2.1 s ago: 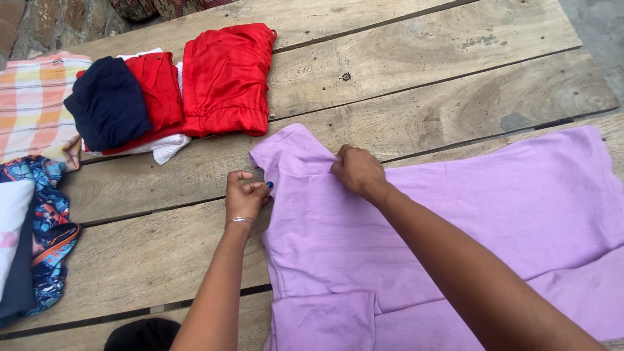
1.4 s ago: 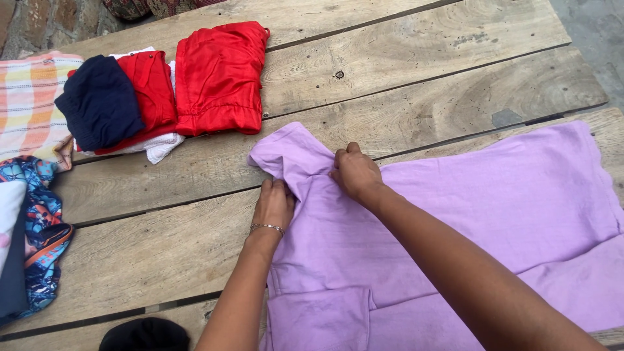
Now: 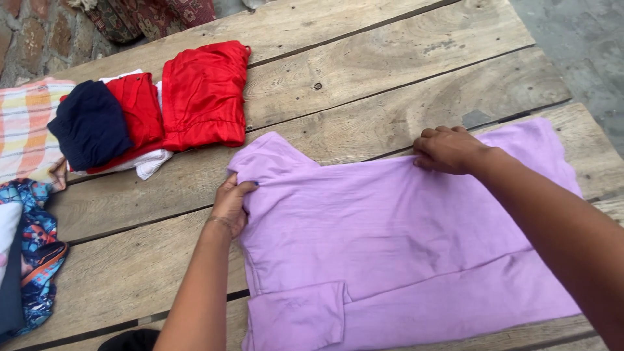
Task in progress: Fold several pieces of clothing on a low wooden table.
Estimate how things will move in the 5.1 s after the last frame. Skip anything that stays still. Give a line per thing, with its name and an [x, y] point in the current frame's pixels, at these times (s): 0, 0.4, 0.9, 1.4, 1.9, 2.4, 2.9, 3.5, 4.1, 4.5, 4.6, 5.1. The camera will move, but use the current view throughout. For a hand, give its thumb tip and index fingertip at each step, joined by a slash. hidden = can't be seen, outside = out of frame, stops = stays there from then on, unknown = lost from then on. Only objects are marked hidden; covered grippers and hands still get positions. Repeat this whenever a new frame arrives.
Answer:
lilac T-shirt: [405, 244] [400, 267] [396, 273] [400, 275] [400, 259] [397, 257] [399, 264] [401, 259] [440, 264] [441, 284] [440, 284] [435, 270]
left hand: [257, 184]/[257, 171] [236, 240]/[245, 229] [234, 304]/[244, 296] [344, 248]/[351, 231] [358, 258]/[362, 224] [337, 263]/[343, 250] [329, 227]/[323, 217] [263, 222]/[259, 215] [254, 267]/[250, 263] [257, 328]/[253, 318] outside [263, 248]/[258, 252]
right hand: [415, 167]/[417, 153] [454, 199]/[445, 193] [507, 229]/[486, 211] [484, 177]/[525, 148] [548, 202]/[548, 205] [525, 170]/[529, 175] [518, 173]/[530, 162] [534, 162]/[555, 151] [320, 262]/[322, 235] [340, 292]/[341, 284] [356, 313]/[347, 295] [330, 315]/[313, 296]

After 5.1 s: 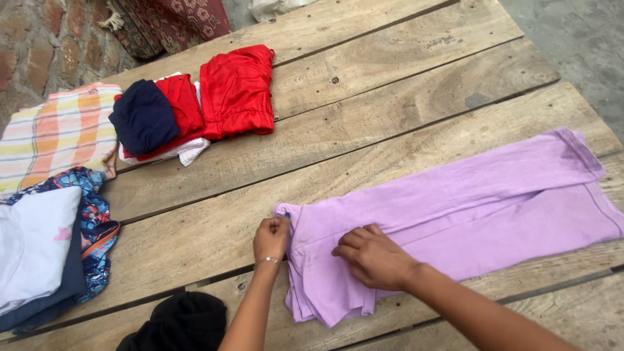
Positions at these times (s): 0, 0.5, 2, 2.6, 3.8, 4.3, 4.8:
left hand: [286, 219]/[281, 225] [273, 225]/[275, 233] [318, 315]/[313, 275] [285, 227]/[291, 239] [315, 240]/[297, 213] [219, 224]/[190, 221] [245, 227]/[188, 206]
right hand: [351, 262]/[335, 249] [351, 248]/[331, 225] [372, 294]/[360, 271] [349, 207]/[349, 220] [351, 243]/[342, 217] [311, 217]/[314, 200] [220, 160]/[230, 139]

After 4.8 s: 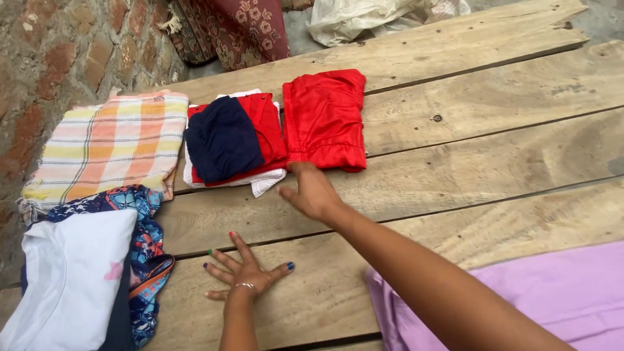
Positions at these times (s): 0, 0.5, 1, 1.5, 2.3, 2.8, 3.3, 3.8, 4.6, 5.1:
folded navy shorts: [223, 138] [223, 138] [212, 140] [201, 146] [215, 147] [219, 152] [220, 153] [215, 151] [290, 237] outside
folded red tank top: [266, 129] [266, 129] [249, 118] [233, 117] [243, 119] [250, 128] [251, 126] [234, 156] stops
left hand: [293, 267]/[231, 234] [300, 269]/[236, 234] [301, 268]/[237, 234] [301, 268]/[237, 234] [300, 267]/[237, 232] [300, 265]/[237, 232] [300, 266]/[238, 232] [303, 267]/[238, 233] [271, 257]/[238, 239] outside/[605, 327]
right hand: [281, 191]/[291, 166] [245, 155]/[288, 136] [244, 162]/[267, 139] [246, 164]/[243, 130] [239, 154]/[276, 124] [247, 161]/[263, 152] [249, 161]/[264, 145] [244, 159]/[259, 120] [305, 217]/[290, 196] outside

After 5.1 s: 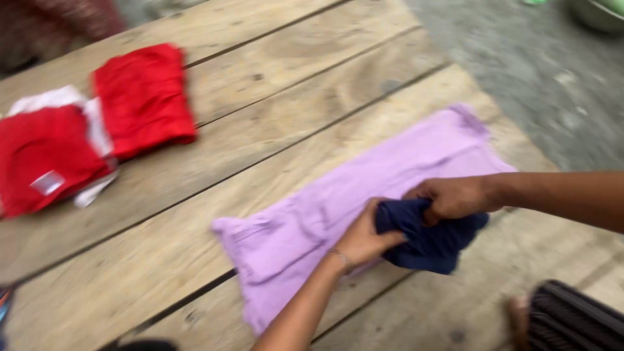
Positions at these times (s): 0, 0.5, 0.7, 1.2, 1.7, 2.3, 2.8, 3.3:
lilac T-shirt: [351, 200] [351, 200] [351, 200] [351, 200] [351, 200] [351, 200] [365, 201] [365, 198]
folded navy shorts: [429, 234] outside outside outside hidden hidden hidden hidden
left hand: [401, 236]/[391, 205] outside outside [541, 276]/[534, 265] [321, 203]/[318, 191] [275, 245]/[255, 211] [230, 222]/[210, 223] [238, 228]/[222, 217]
right hand: [426, 227]/[399, 223] outside outside [568, 293]/[541, 274] [339, 210]/[325, 197] [305, 233]/[293, 200] [315, 186]/[315, 162] [341, 182]/[334, 170]

